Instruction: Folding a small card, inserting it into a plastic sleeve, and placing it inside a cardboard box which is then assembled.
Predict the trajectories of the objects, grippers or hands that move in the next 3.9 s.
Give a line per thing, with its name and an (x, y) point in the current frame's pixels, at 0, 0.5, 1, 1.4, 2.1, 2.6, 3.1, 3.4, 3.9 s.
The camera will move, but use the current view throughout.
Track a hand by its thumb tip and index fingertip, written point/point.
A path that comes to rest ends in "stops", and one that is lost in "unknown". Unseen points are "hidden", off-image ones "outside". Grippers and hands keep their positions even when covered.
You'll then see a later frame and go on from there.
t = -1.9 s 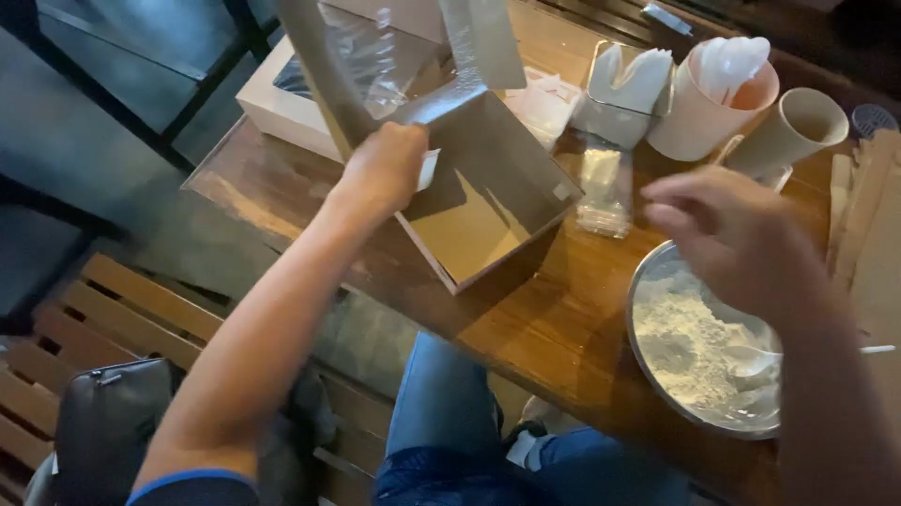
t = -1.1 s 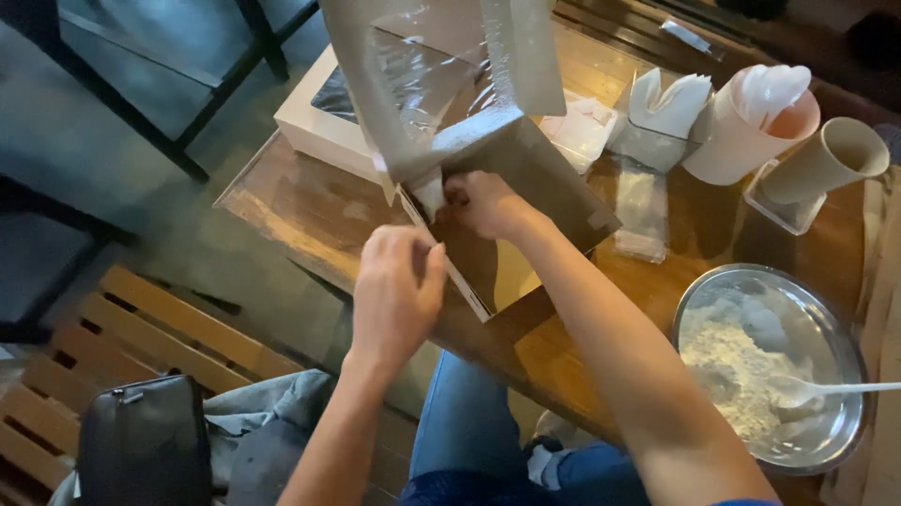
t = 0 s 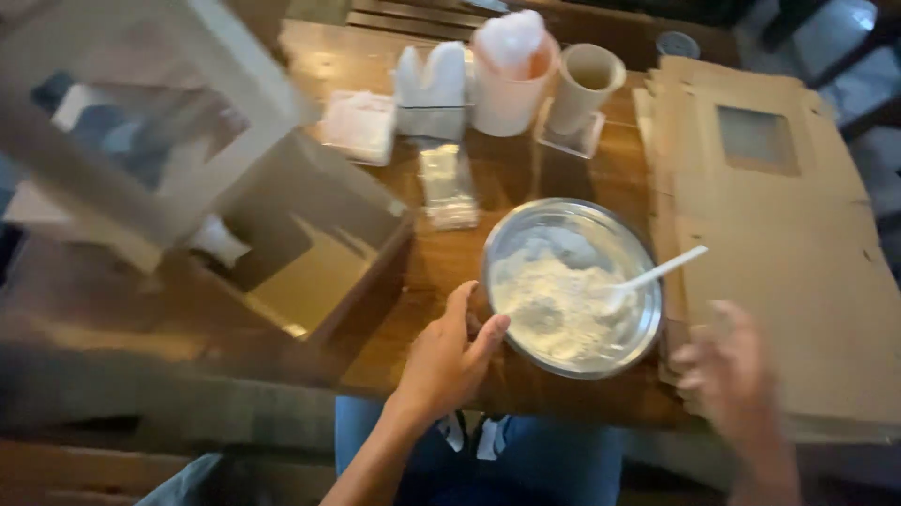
steel bowl of flour with spoon: (572, 287) (587, 272) (787, 198) (784, 204) (789, 197) stops
left hand: (502, 318)/(474, 283) (547, 309)/(535, 264) (476, 247)/(462, 223) (462, 260)/(434, 219) (482, 239)/(472, 208) (422, 92)/(422, 87) (417, 86)/(412, 84) (413, 75)/(408, 80) (429, 79)/(426, 68)
right hand: (702, 334)/(712, 308) (625, 324)/(613, 329) (803, 263)/(781, 250) (788, 261)/(774, 252) (739, 247)/(738, 262) (597, 192)/(595, 182) (591, 191)/(586, 184) stops

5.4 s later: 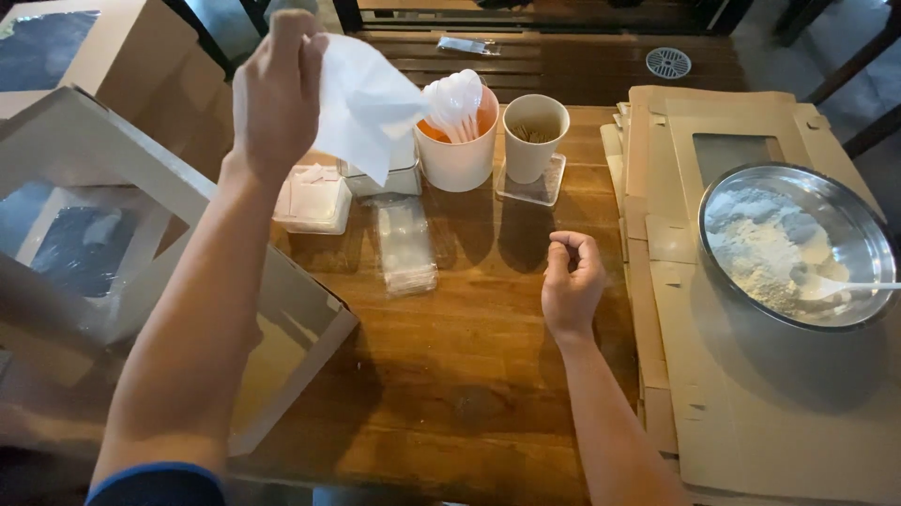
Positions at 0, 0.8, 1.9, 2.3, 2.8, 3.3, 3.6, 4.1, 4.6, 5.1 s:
white paper napkin: (359, 105) (492, 281) (498, 296) (493, 295) (492, 323) (495, 320) (485, 314) (484, 311) (487, 306) (491, 307)
left hand: (313, 39)/(306, 42) (480, 263)/(470, 239) (461, 330)/(472, 313) (465, 331)/(468, 308) (442, 305)/(441, 269) (465, 320)/(453, 293) (462, 320)/(451, 294) (465, 382)/(455, 330) (447, 341)/(454, 337) (447, 329)/(439, 330)
right hand: (557, 247)/(551, 243) (516, 276)/(526, 241) (535, 305)/(535, 285) (485, 307)/(503, 273) (516, 310)/(509, 287) (525, 304)/(536, 270) (504, 384)/(498, 339) (534, 345)/(521, 337) (542, 348)/(529, 331) (537, 333)/(549, 339)

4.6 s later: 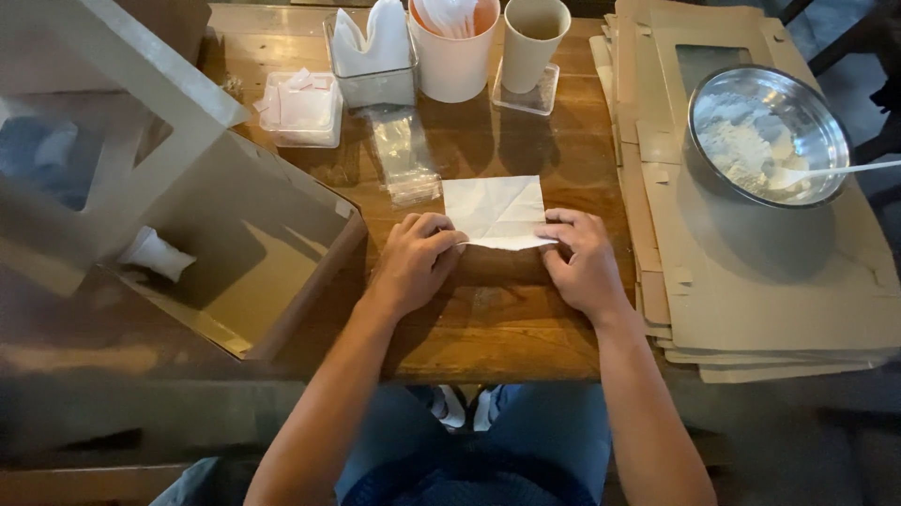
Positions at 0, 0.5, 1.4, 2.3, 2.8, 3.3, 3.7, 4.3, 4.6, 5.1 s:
left hand: (457, 249)/(463, 244) (457, 237)/(448, 239) (458, 222)/(444, 230) (490, 278)/(491, 242) (480, 274)/(476, 238) (479, 275)/(476, 238) (477, 275)/(473, 237) (548, 295)/(539, 244) (543, 290)/(522, 239) (481, 282)/(449, 237)
right hand: (547, 249)/(535, 234) (543, 235)/(553, 240) (543, 234)/(557, 241) (543, 233)/(540, 228) (481, 269)/(475, 239) (487, 269)/(485, 233) (518, 261)/(531, 238) (555, 253)/(545, 244) stops

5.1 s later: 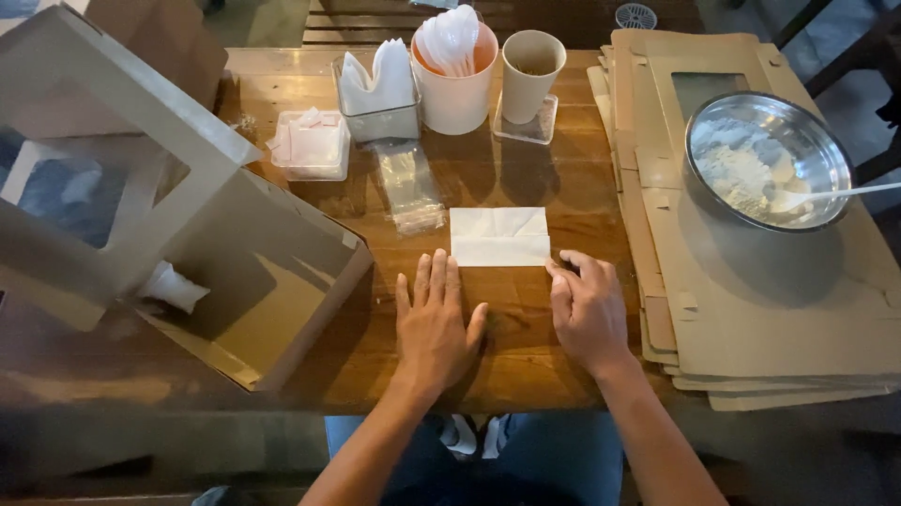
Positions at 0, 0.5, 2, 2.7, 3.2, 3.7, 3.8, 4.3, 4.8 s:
white paper napkin: (500, 236) (503, 234) (503, 238) (503, 238) (504, 253) (505, 257) (501, 257) (503, 258) (510, 254)
left hand: (485, 307)/(453, 263) (470, 305)/(457, 263) (489, 244)/(480, 210) (481, 243)/(478, 202) (466, 260)/(473, 247) (477, 280)/(476, 262) (480, 282)/(475, 264) (459, 273)/(463, 263) (462, 273)/(462, 258)
right hand: (559, 280)/(548, 269) (465, 294)/(463, 266) (541, 278)/(545, 260) (542, 277)/(545, 259) (538, 279)/(545, 257) (533, 274)/(526, 241) (517, 281)/(507, 248) (521, 274)/(530, 246) (447, 293)/(467, 250)

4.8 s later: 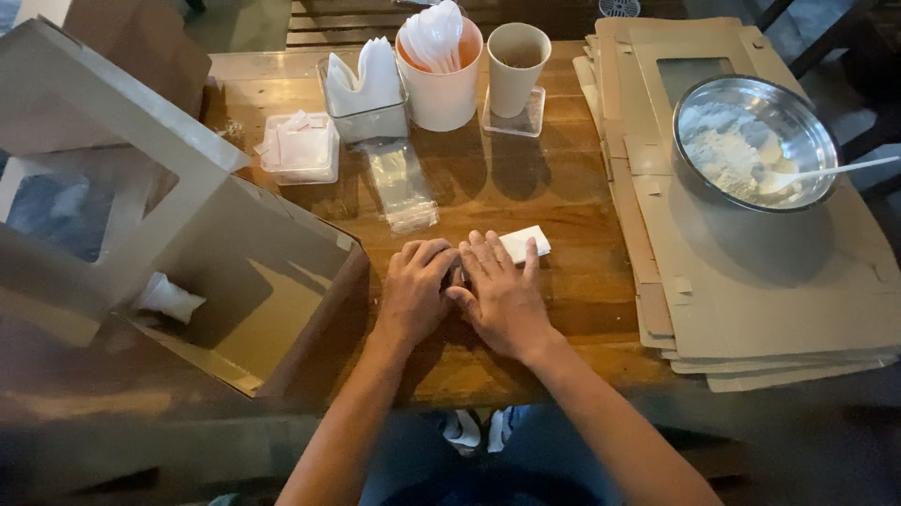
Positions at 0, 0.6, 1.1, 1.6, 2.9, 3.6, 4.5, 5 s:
left hand: (458, 272)/(457, 256) (457, 270)/(458, 253) (532, 281)/(511, 237) (495, 296)/(457, 253) (493, 296)/(457, 255) (533, 283)/(511, 233) (488, 299)/(453, 256) (487, 299)/(453, 256)
right hand: (444, 292)/(461, 248) (525, 259)/(535, 228) (527, 259)/(535, 228) (526, 257)/(538, 229) (530, 262)/(536, 230) (540, 249)/(533, 229) (498, 273)/(502, 235) (532, 255)/(539, 227)

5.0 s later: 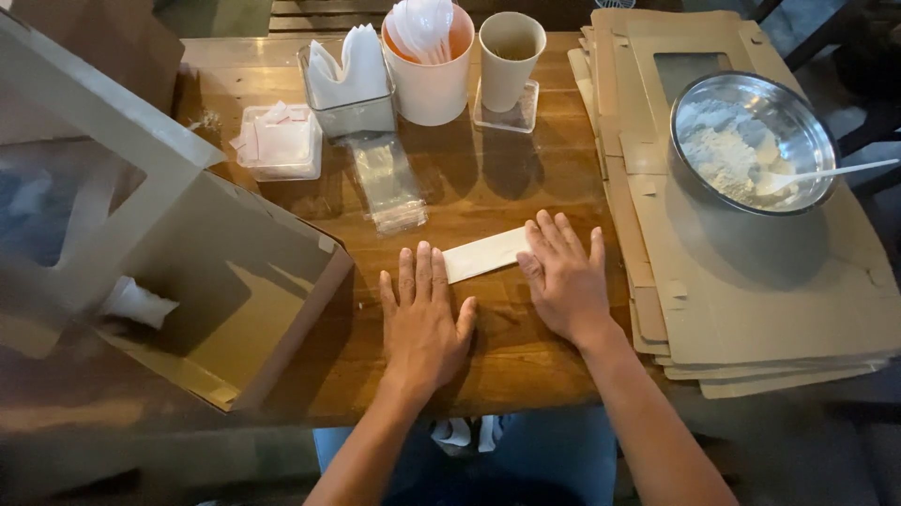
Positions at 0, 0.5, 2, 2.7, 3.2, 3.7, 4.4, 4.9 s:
clear plastic sleeve: (390, 184) (390, 184) (390, 184) (390, 184) (390, 184) (393, 166) (400, 181) (396, 184)
left hand: (473, 302)/(438, 256) (470, 301)/(442, 245) (468, 292)/(442, 240) (448, 206)/(397, 174) (406, 195)/(389, 182) (423, 211)/(397, 186) (388, 173)/(377, 175) (367, 193)/(368, 167)
right hand: (520, 255)/(527, 226) (530, 256)/(529, 228) (473, 278)/(473, 240) (547, 242)/(560, 268) (559, 241)/(560, 232) stops

